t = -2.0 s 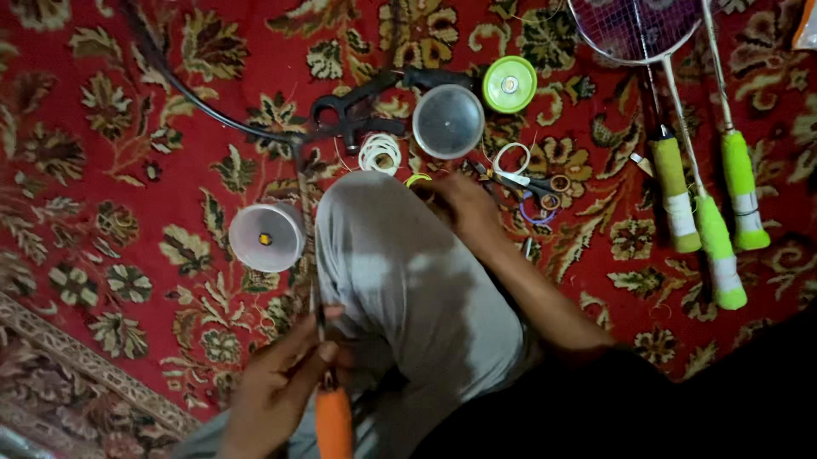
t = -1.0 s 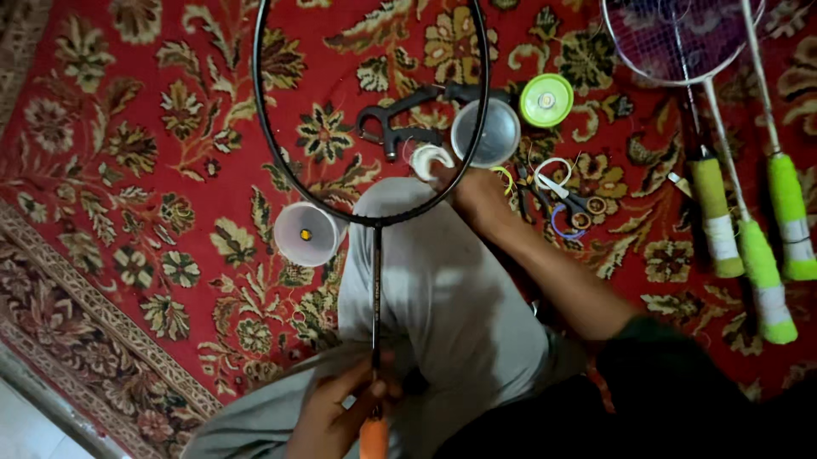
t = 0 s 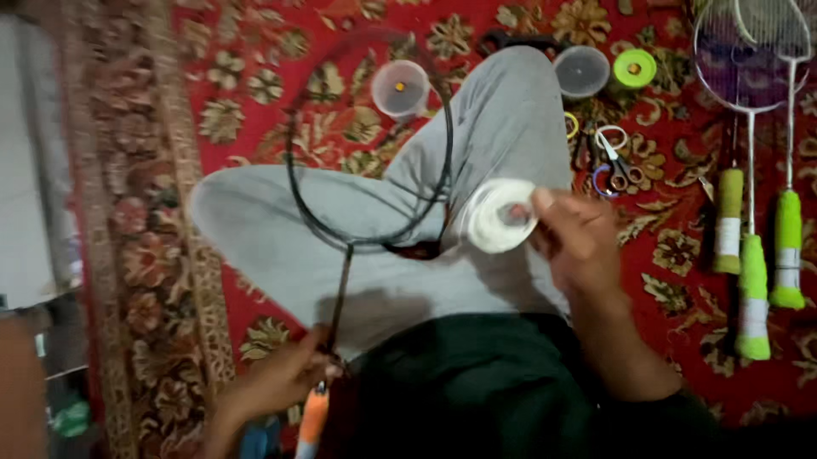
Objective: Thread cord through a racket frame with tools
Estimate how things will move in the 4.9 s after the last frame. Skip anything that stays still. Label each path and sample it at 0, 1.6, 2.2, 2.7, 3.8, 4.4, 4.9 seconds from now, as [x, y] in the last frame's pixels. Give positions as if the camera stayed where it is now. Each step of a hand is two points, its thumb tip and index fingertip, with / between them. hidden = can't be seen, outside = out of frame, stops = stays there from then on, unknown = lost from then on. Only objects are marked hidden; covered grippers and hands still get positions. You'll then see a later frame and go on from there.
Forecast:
black unstrung racket with orange grip: [350, 246] [339, 331] stops
white cord coil: [502, 214] [344, 314] [417, 313] [386, 351] [399, 385] [404, 383] [409, 390]
white cord coil with loose tail: hidden hidden hidden [440, 311] [411, 349] [438, 343] [433, 358]
left hand: [326, 369]/[334, 337] [339, 318]/[344, 313] [420, 319]/[417, 314] [379, 321]/[399, 332] [425, 345]/[425, 340] [446, 359]/[425, 332] [443, 355]/[439, 348]
right hand: [539, 197]/[518, 210] [661, 245]/[629, 231] [431, 331]/[431, 325] [492, 292]/[482, 304] [447, 349]/[449, 342] [490, 339]/[484, 339] [493, 346]/[486, 344]

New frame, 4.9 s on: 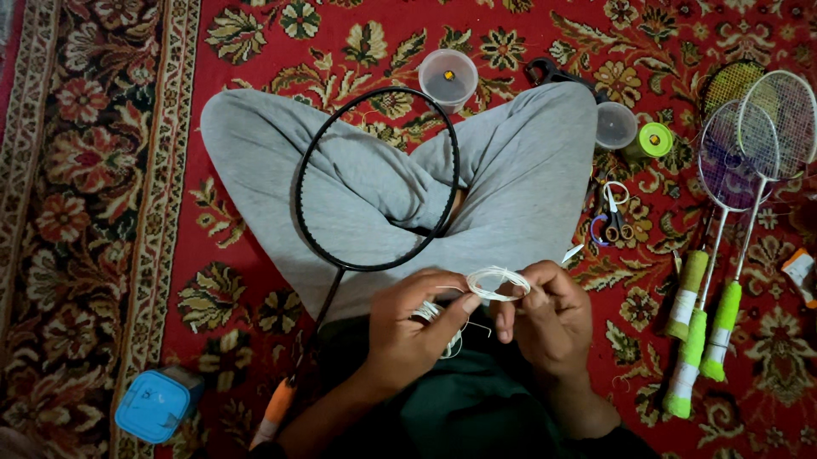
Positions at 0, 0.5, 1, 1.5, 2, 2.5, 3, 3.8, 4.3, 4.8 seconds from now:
white cord coil: [438, 325] [412, 300] [428, 260] [442, 261] [408, 251] [413, 249] [442, 262] [468, 288] [455, 259] [418, 242]
white cord coil with loose tail: [498, 283] [559, 192] [553, 174] stops
thin white cord coil: hidden hidden hidden hidden [459, 282] [501, 242] stops
small white cord coil: hidden hidden hidden hidden hidden hidden hidden hidden [495, 282] [529, 266]
left hand: [475, 298]/[471, 291] [401, 239]/[434, 264] [391, 235]/[426, 232] [410, 244]/[436, 232] [376, 238]/[393, 222] [386, 249]/[389, 218] [423, 277]/[417, 236] [436, 295]/[443, 270] [437, 282]/[430, 247] [403, 256]/[393, 240]
right hand: [530, 294]/[517, 294] [588, 195]/[579, 202] [548, 207]/[550, 200] [445, 294]/[452, 294] [483, 279]/[485, 293] [517, 243]/[523, 253] [488, 274]/[486, 259] [495, 287]/[494, 278] [516, 278]/[514, 279] [557, 268]/[553, 275]

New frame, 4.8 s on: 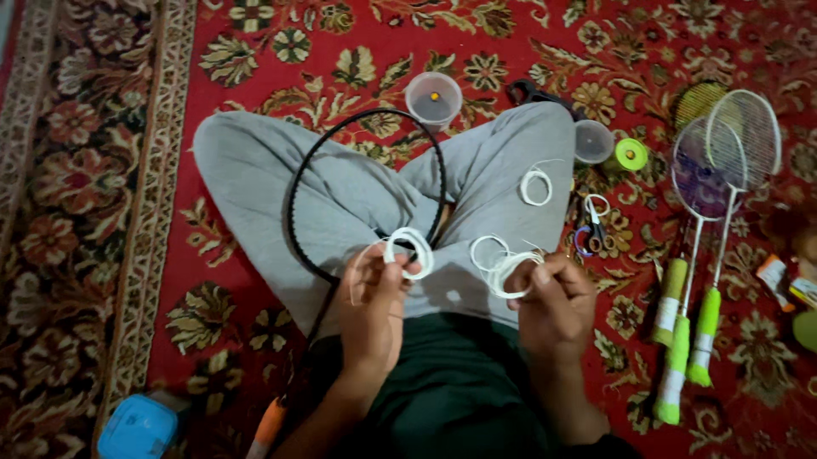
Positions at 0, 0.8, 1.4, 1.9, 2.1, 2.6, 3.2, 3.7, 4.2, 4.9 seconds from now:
white cord coil: [407, 254] [418, 251] [435, 261] [449, 271] [456, 276] [452, 271] [439, 257] [449, 251] [454, 262] [466, 258]
thin white cord coil: [489, 252] [489, 252] [520, 251] [507, 248] [507, 248] [507, 248] [502, 249] [515, 231] [499, 213] [574, 175]
small white cord coil: [514, 274] [481, 291] stops
wide white cord coil: hidden [424, 251] [442, 262] [469, 274] [486, 278] [518, 266] [478, 289] stops
left hand: [393, 267]/[383, 252] [404, 267]/[391, 239] [422, 276]/[415, 249] [441, 284]/[433, 264] [448, 286]/[441, 268] [442, 284]/[433, 264] [430, 267]/[429, 254] [445, 255]/[434, 250] [451, 258]/[446, 256] [463, 258]/[452, 247]
right hand: [540, 274]/[537, 281] [500, 255]/[512, 240] [534, 246]/[539, 250] [508, 258]/[505, 244] [503, 276]/[503, 279] [543, 272]/[538, 289] [519, 249]/[528, 240] [557, 235]/[560, 247] [563, 231]/[557, 240] [527, 256]/[529, 246]

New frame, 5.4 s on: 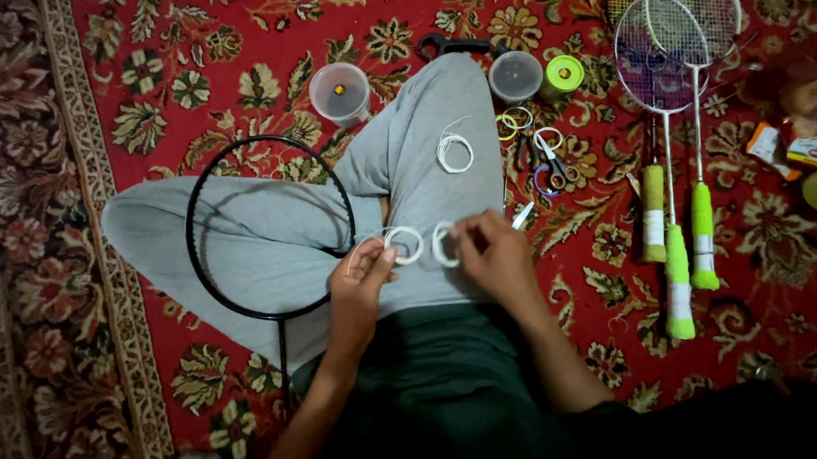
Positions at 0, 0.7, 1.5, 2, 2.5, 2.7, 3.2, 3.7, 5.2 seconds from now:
white cord coil: [403, 245] [418, 229] [398, 280] [397, 288] stops
white cord coil with loose tail: [454, 153] [499, 162] hidden hidden hidden hidden hidden hidden hidden
small white cord coil: [447, 245] [456, 233] [467, 216] [435, 248] [384, 276] [362, 261] [419, 228] [424, 240] [424, 240]
wide white cord coil: [447, 247] [438, 252] [438, 252] [438, 252] [438, 252] [438, 252] [475, 258] [455, 258] [400, 284]
left hand: [391, 252]/[385, 243] [408, 241]/[400, 230] [402, 274]/[389, 249] [392, 282]/[387, 270] [372, 289]/[375, 284] [362, 269]/[363, 255] [414, 227]/[411, 203] [427, 287]/[431, 270] [380, 318]/[392, 296]
right hand: [456, 238]/[453, 236] [484, 175]/[492, 154] [477, 207]/[486, 206] [448, 241]/[461, 247] [413, 275]/[421, 271] [432, 241]/[433, 225] [484, 245]/[485, 246] [471, 240]/[483, 248] [401, 275]/[404, 272]

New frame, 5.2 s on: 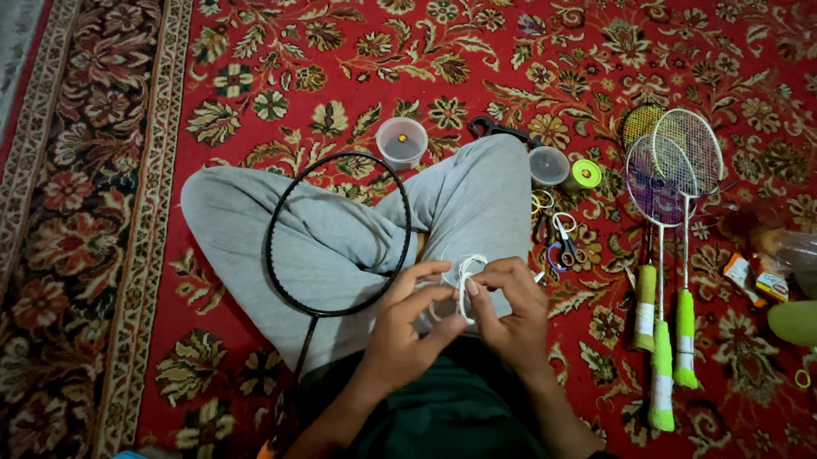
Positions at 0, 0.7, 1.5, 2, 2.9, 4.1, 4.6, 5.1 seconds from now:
wide white cord coil: [465, 292] [432, 284] [429, 285] [442, 287] [427, 334] [427, 317] [436, 285] [398, 318]
left hand: [454, 311]/[460, 298] [420, 281]/[430, 291] [426, 287]/[425, 301] [424, 292]/[425, 299] [410, 313]/[417, 321] [416, 303]/[419, 317] [421, 299]/[420, 305] [380, 293]/[393, 301]
right hand: [472, 282]/[473, 282] [454, 303]/[462, 288] [474, 294]/[462, 299] [431, 313]/[435, 302] [474, 275]/[469, 292] [496, 273]/[480, 286] [436, 308]/[436, 300] [509, 247]/[506, 255]

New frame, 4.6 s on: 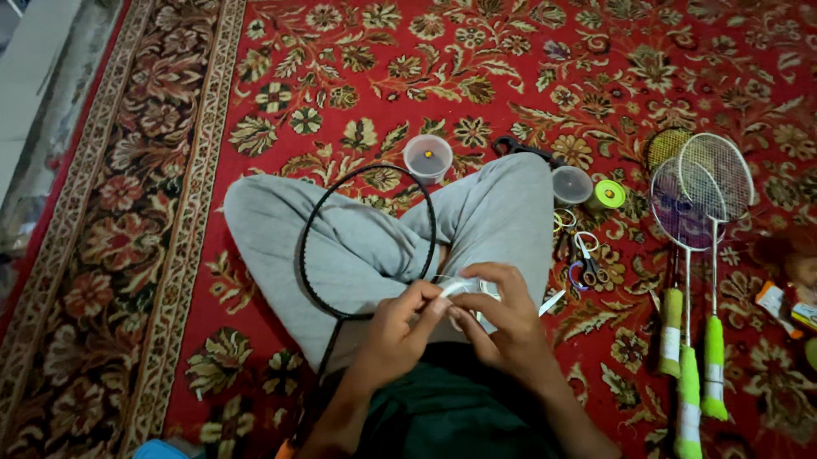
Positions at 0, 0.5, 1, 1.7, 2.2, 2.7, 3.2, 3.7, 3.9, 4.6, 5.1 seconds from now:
wide white cord coil: [457, 289] [419, 320] [447, 283] [298, 249] [274, 239] [158, 276] [320, 249] [387, 262] [345, 267] [216, 255] [411, 260]
left hand: [442, 303]/[441, 309] [404, 293]/[416, 302] [429, 297]/[437, 302] [319, 262]/[312, 263] [298, 249]/[295, 250] [165, 266]/[167, 276] [333, 255]/[328, 270] [404, 279]/[409, 253] [353, 276]/[361, 265] [240, 259]/[235, 258] [420, 277]/[425, 277]
right hand: [456, 311]/[457, 303] [529, 258]/[527, 266] [447, 310]/[453, 292] [575, 223]/[575, 220] [597, 215]/[598, 210] [599, 216]/[598, 212] [536, 236]/[534, 228] [468, 269]/[458, 274] [542, 234]/[535, 241] [618, 216]/[618, 216] [432, 282]/[429, 263]

